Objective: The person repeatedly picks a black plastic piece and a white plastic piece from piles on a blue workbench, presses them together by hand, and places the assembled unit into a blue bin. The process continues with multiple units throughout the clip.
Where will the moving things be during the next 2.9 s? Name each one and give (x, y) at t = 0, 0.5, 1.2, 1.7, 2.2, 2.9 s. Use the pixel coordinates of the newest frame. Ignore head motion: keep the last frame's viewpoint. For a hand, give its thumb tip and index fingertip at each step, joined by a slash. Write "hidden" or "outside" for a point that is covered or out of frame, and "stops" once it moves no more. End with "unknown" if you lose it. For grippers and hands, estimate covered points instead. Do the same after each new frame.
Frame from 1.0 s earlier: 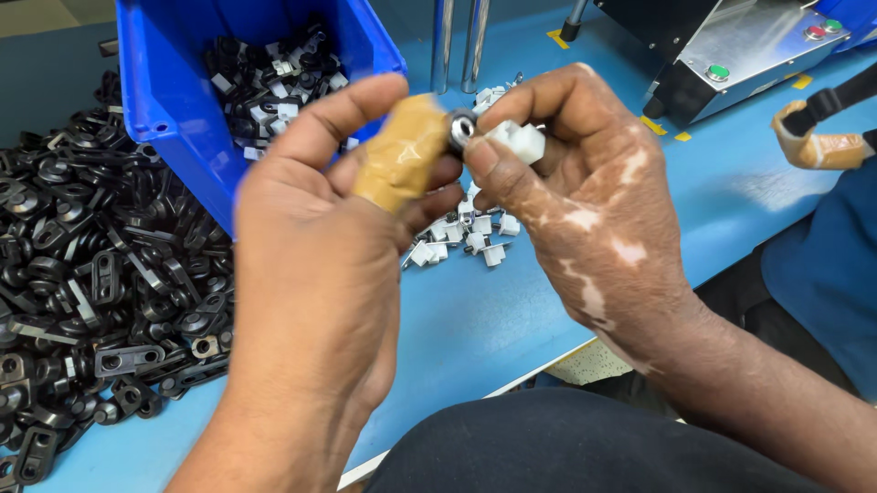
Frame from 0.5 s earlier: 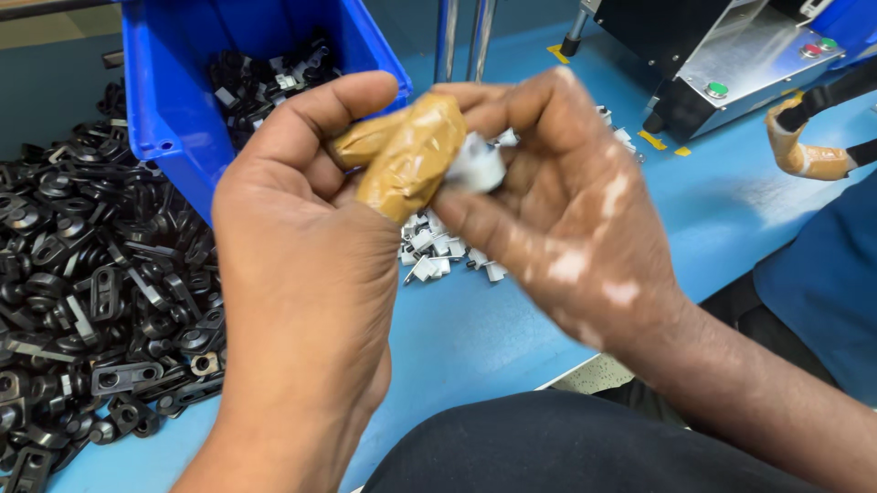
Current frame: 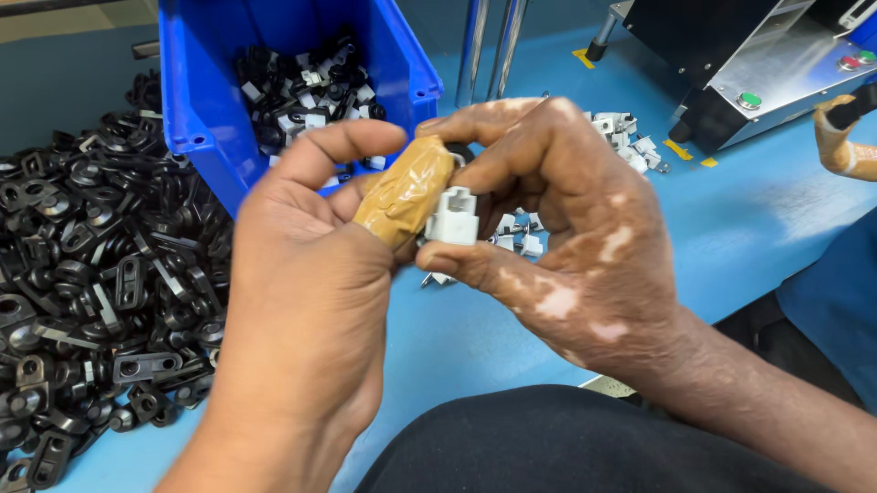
black plastic piece: (445, 185) (433, 190) (449, 172) (429, 199) (473, 359) hidden
white plastic piece with metal tab: (454, 216) (448, 212) (456, 185) (436, 200) (459, 358) hidden
left hand: (422, 181)/(399, 125) (416, 158)/(401, 125) (393, 145)/(415, 133) (381, 170)/(425, 163) (395, 350)/(396, 329) (364, 279)/(353, 254)
right hand: (424, 259)/(471, 173) (421, 265)/(470, 174) (431, 242)/(485, 103) (440, 248)/(449, 129) (471, 329)/(459, 311) (403, 314)/(385, 242)

